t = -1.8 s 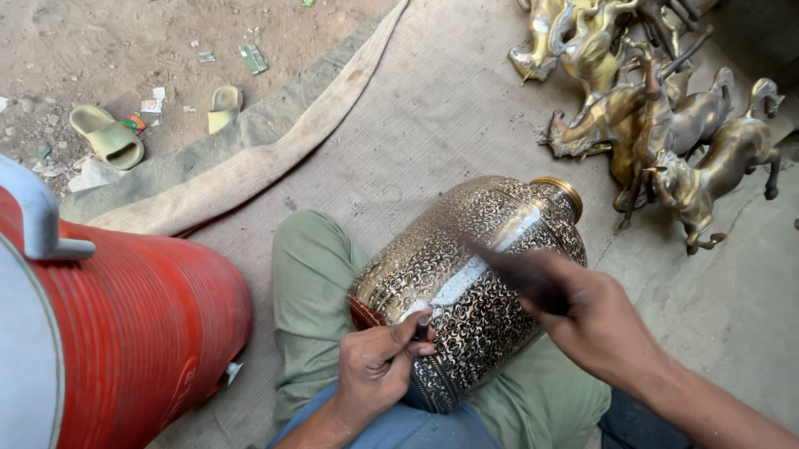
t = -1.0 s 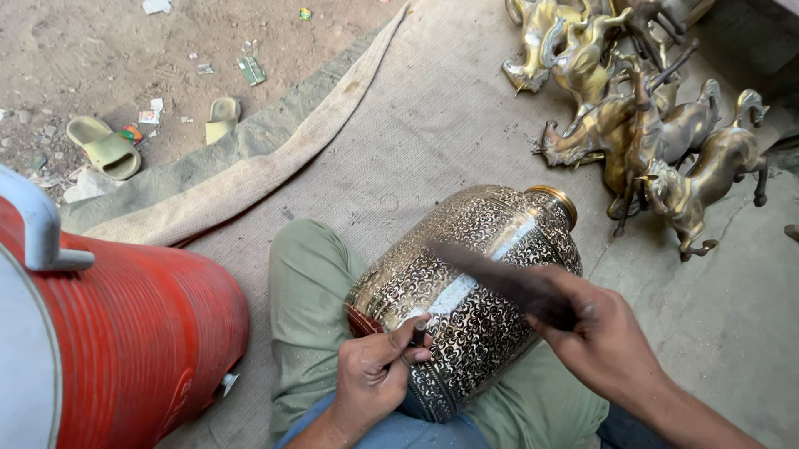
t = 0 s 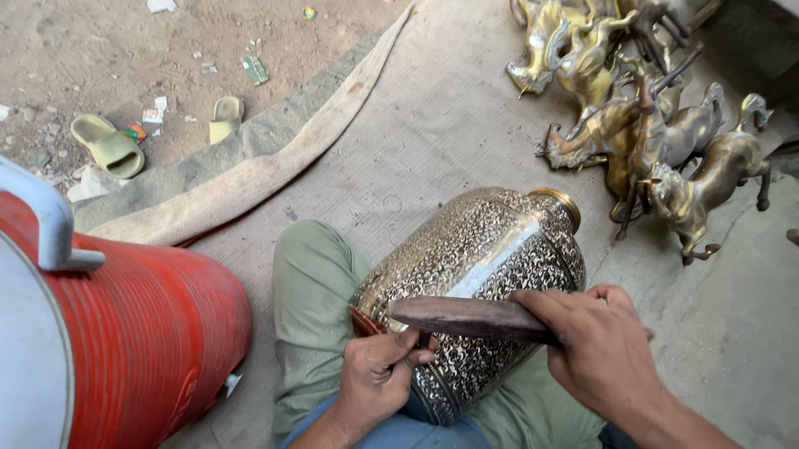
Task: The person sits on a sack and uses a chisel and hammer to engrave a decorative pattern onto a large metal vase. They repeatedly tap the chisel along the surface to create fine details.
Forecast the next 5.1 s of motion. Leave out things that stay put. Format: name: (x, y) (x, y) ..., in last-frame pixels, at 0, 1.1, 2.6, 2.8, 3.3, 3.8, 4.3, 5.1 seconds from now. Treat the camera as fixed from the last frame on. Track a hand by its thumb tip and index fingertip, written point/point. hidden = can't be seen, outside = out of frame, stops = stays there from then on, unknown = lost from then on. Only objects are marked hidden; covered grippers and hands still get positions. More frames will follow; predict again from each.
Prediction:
small metal chisel: (423, 339) (411, 329) (392, 327) (393, 327) (388, 316) (389, 320) (400, 317) (396, 316)
dark wooden mallet stick: (489, 319) (541, 206) (469, 259) (467, 276) (487, 277) (468, 274) (504, 217) (475, 285)
left hand: (406, 352)/(429, 314) (412, 340)/(416, 304) (400, 340)/(402, 320) (403, 337)/(408, 327) (395, 331)/(393, 298) (395, 336)/(398, 306) (401, 329)/(407, 303) (400, 331)/(404, 312)
right hand: (550, 338)/(523, 288) (532, 288)/(520, 242) (519, 310)/(495, 261) (517, 312)/(500, 265) (552, 311)/(516, 268) (511, 306)/(488, 272) (515, 292)/(509, 243) (520, 317)/(500, 271)

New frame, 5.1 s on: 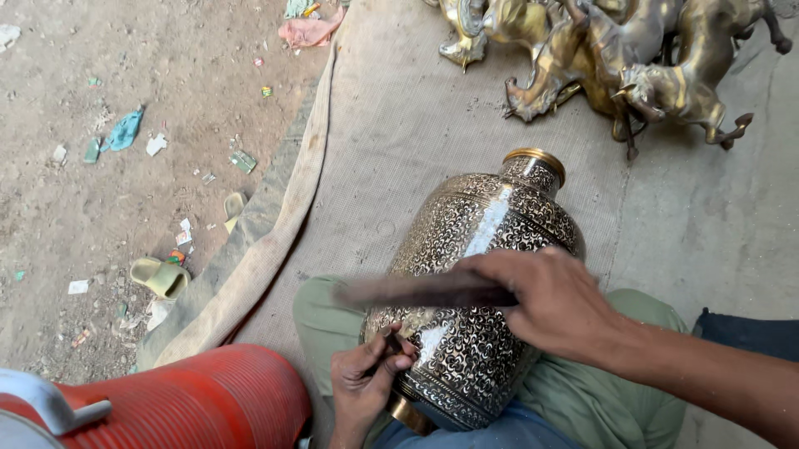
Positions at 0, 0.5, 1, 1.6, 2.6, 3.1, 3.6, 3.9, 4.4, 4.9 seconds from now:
small metal chisel: (393, 343) (395, 344) (388, 333) (387, 336) (387, 332) (389, 326) (397, 337) (399, 340) (400, 347) (401, 338)
dark wooden mallet stick: (439, 291) (442, 284) (440, 235) (431, 242) (438, 294) (446, 236) (448, 259) (465, 264) (448, 321) (465, 301)
left hand: (405, 355)/(398, 337) (405, 358)/(406, 345) (401, 347)/(392, 319) (399, 350)/(397, 328) (399, 348)/(398, 323) (399, 342)/(395, 312) (399, 344)/(405, 338) stops
right hand: (495, 304)/(459, 267) (520, 316)/(476, 286) (489, 283)/(456, 253) (488, 291)/(451, 252) (504, 296)/(462, 265) (489, 286)/(458, 244) (502, 289)/(477, 248) (490, 306)/(479, 287) (503, 317)/(481, 290) (500, 320)/(491, 302)

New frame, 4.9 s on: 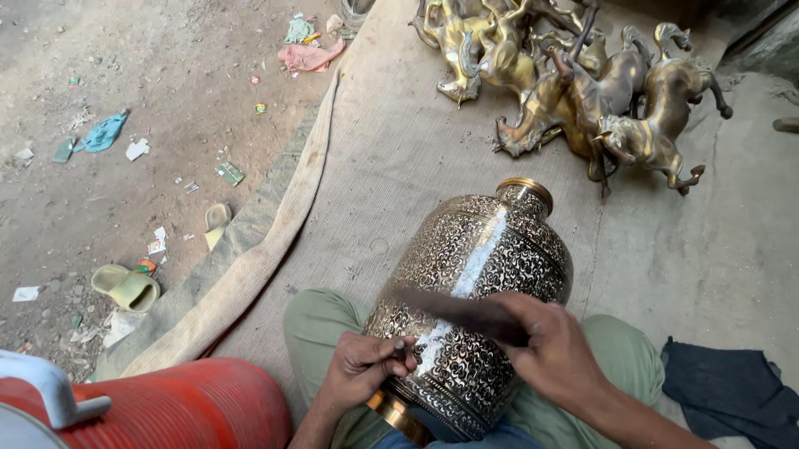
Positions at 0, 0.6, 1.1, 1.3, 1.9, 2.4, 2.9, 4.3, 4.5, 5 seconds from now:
small metal chisel: (399, 350) (401, 349) (408, 341) (412, 343) (428, 353) (430, 353) (430, 353) (433, 349) stops
dark wooden mallet stick: (467, 314) (461, 320) (501, 262) (462, 304) (501, 326) (536, 337) (519, 352) (555, 328) (556, 340) (513, 349)
left hand: (399, 363)/(406, 354) (402, 362)/(405, 353) (409, 354)/(413, 341) (412, 350)/(419, 347) (418, 358)/(435, 347) (417, 358)/(433, 352) (414, 361)/(430, 359) (417, 356)/(435, 346) (420, 356)/(436, 350) (422, 359)/(446, 344)
right hand: (500, 334)/(492, 316) (504, 337)/(489, 310) (508, 306)/(491, 262) (499, 324)/(487, 295) (548, 350)/(535, 308) (535, 366)/(534, 324) (542, 379)/(530, 335) (540, 372)/(541, 329) (538, 382)/(528, 339) (538, 369)/(547, 330)

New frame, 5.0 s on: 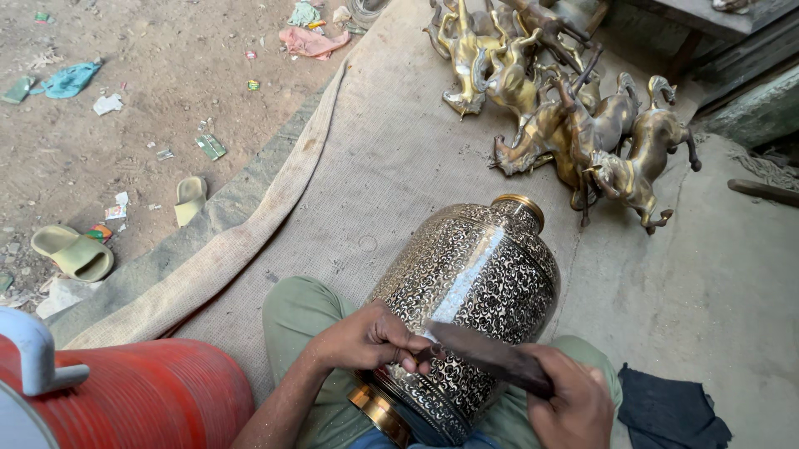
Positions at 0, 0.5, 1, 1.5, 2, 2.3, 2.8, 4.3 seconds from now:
small metal chisel: (427, 353) (342, 228) (371, 266) (389, 267) (483, 360) (482, 374) (470, 373) hidden
dark wooden mallet stick: (496, 358) (559, 331) (540, 346) (546, 361) (541, 377) (547, 352) (556, 349) (528, 394)
left hand: (410, 359)/(437, 346) (359, 227)/(353, 205) (382, 262)/(378, 234) (400, 291)/(396, 255) (471, 381)/(493, 367) (470, 384)/(504, 361) (461, 388)/(487, 371) (466, 385)/(492, 380)
right hand: (518, 380)/(530, 343) (532, 345)/(535, 352) (538, 333)/(511, 328) (528, 351)/(520, 340) (541, 422)/(563, 395) (563, 406)/(577, 363) (557, 401)/(563, 366) (578, 428)/(567, 384)

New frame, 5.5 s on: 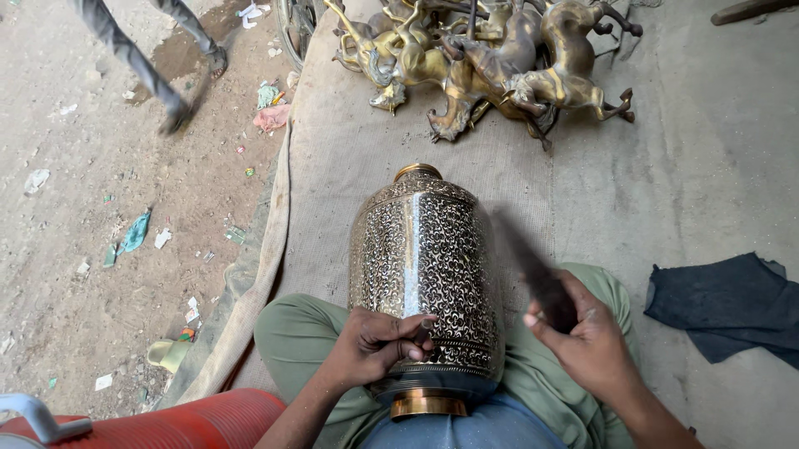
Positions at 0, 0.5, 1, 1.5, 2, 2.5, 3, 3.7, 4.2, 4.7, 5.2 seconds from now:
dark wooden mallet stick: (537, 274) (511, 304) (476, 328) (515, 308) (478, 338) (492, 320) (495, 332) (483, 336) (506, 331) (528, 312) (487, 341)
left hand: (419, 346)/(434, 316) (413, 350)/(427, 334) (418, 353)/(429, 340) (413, 352)/(429, 330) (412, 348)/(431, 329) (416, 348)/(435, 325) (423, 345)/(439, 333) (422, 353)/(441, 327) (423, 352)/(440, 338) stops
right hand: (526, 318)/(529, 280) (517, 336)/(520, 290) (532, 355)/(501, 306) (511, 350)/(514, 311) (540, 355)/(514, 317) (544, 352)/(520, 313) (548, 365)/(525, 322) (543, 351)/(517, 312) (519, 358)/(517, 313) (517, 353)/(525, 318) (541, 364)/(525, 328)

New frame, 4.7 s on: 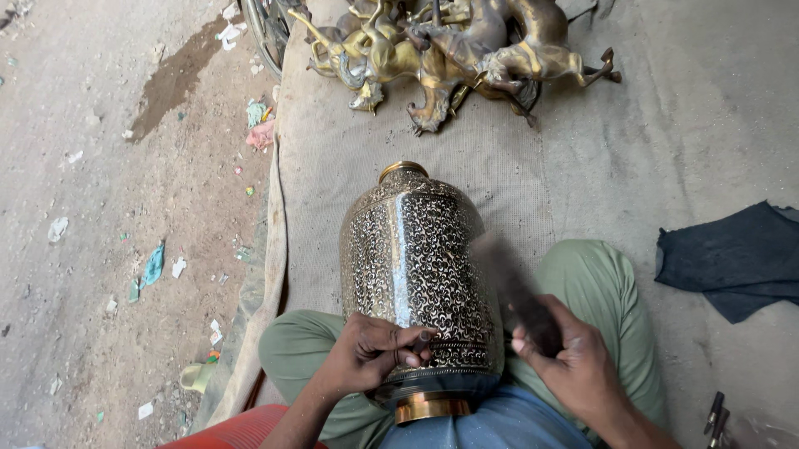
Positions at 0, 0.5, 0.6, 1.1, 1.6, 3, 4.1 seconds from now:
small metal chisel: (421, 343) (421, 345) (423, 341) (434, 336) (442, 339) (440, 347) (445, 340)
dark wooden mallet stick: (522, 299) (484, 334) (533, 303) (582, 277) (548, 292) (508, 343) (539, 327)
left hand: (414, 355)/(428, 339) (417, 353)/(430, 343) (415, 354)/(430, 338) (415, 349)/(442, 323) (428, 354)/(450, 325) (426, 350)/(444, 343) (425, 350)/(449, 334)
right hand: (515, 342)/(519, 306) (543, 350)/(521, 316) (522, 349)/(523, 317) (531, 326)/(537, 287) (544, 324)/(553, 285) (556, 363)/(543, 334) (534, 356)/(546, 322)

